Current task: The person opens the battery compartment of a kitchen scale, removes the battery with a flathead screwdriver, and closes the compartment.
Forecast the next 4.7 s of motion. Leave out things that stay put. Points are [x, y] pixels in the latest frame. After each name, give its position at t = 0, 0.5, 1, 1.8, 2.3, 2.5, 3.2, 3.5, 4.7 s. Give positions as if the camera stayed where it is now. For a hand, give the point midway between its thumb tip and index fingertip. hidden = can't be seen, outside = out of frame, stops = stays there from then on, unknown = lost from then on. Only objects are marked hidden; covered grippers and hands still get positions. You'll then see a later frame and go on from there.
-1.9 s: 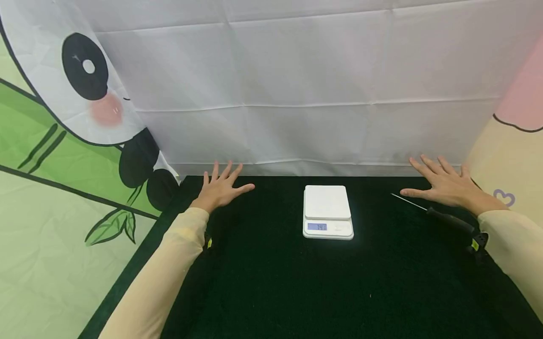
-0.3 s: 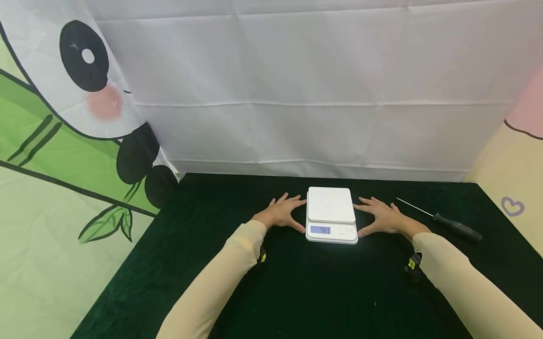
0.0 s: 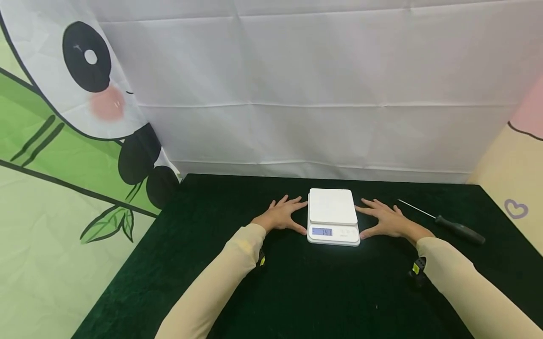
white kitchen scale: [333, 218] [334, 218] [335, 216] [338, 206] [339, 200] [339, 199] [338, 194] stops
right hand: [349, 220] [350, 221] [354, 219] [357, 211] [360, 206] [359, 202] [355, 194] stops

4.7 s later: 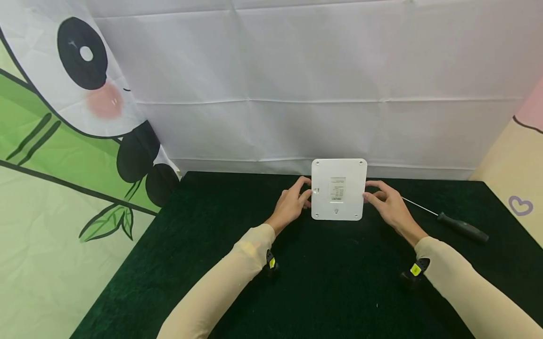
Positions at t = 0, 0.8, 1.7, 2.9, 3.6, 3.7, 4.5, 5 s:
white kitchen scale: [339, 189] [338, 201] [337, 215] [339, 208] [338, 209] [337, 209] [335, 210] [333, 216]
white battery cover: [323, 190] [322, 199] [323, 210] [325, 204] [324, 207] [324, 208] [324, 212] [324, 220]
left hand: [305, 188] [304, 197] [303, 209] [311, 182] [301, 187] [299, 188] [293, 198] [289, 206]
right hand: [356, 188] [355, 198] [352, 211] [351, 221] [357, 220] [357, 220] stops

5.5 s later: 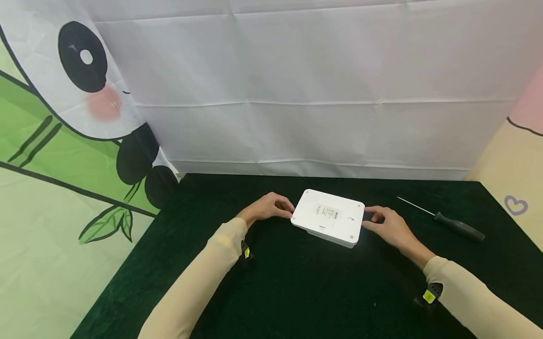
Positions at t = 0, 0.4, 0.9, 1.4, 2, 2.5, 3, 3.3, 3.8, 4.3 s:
left hand: [285, 214] [287, 213] [288, 213] [289, 213] [299, 209] stops
right hand: [356, 216] [354, 211] [353, 209] [354, 208] [327, 215] [323, 216] [323, 216] [324, 216] [324, 218] [323, 227]

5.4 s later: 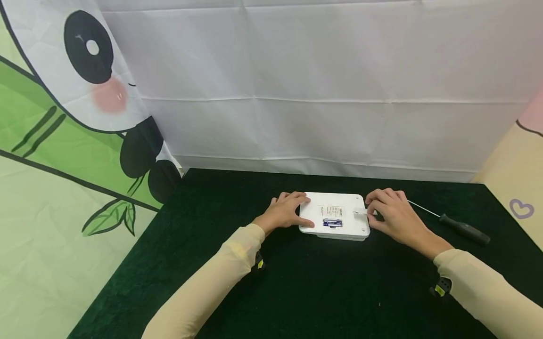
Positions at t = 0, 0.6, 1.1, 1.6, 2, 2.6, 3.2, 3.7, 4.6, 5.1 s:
white battery cover: [362, 213] [404, 223] [409, 230] stops
black-handled screwdriver: [446, 219] [446, 219] [446, 219] [446, 219] [446, 219] [447, 221] [444, 218] [414, 201] [370, 199] [369, 197]
right hand: [361, 216] [400, 228] [404, 237] [409, 234] [429, 222] [445, 225] [439, 221] [409, 203] [373, 194] [372, 193]

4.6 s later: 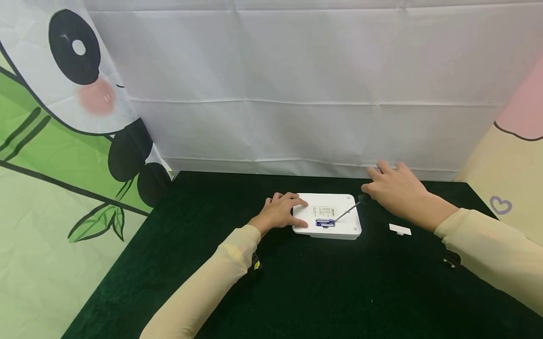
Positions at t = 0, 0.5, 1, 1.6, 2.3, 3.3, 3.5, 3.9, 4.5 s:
black-handled screwdriver: [362, 198] [361, 196] [375, 205] [381, 223] [383, 224] [409, 213] [403, 208] [380, 206] [373, 207]
right hand: [364, 193] [363, 193] [371, 205] [374, 224] [378, 224] [403, 213] [397, 208] [375, 204] [367, 204]

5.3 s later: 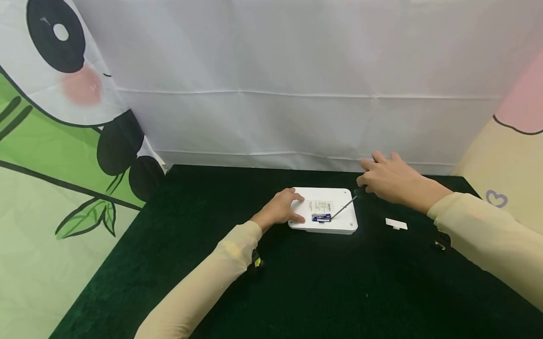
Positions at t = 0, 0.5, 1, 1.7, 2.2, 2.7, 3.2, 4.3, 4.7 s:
black-handled screwdriver: [359, 192] [374, 203] [378, 215] [377, 217] [405, 206] [433, 213] stops
right hand: [355, 189] [368, 202] [371, 215] [372, 217] [399, 209] [426, 216] [430, 218] [325, 210] [321, 214]

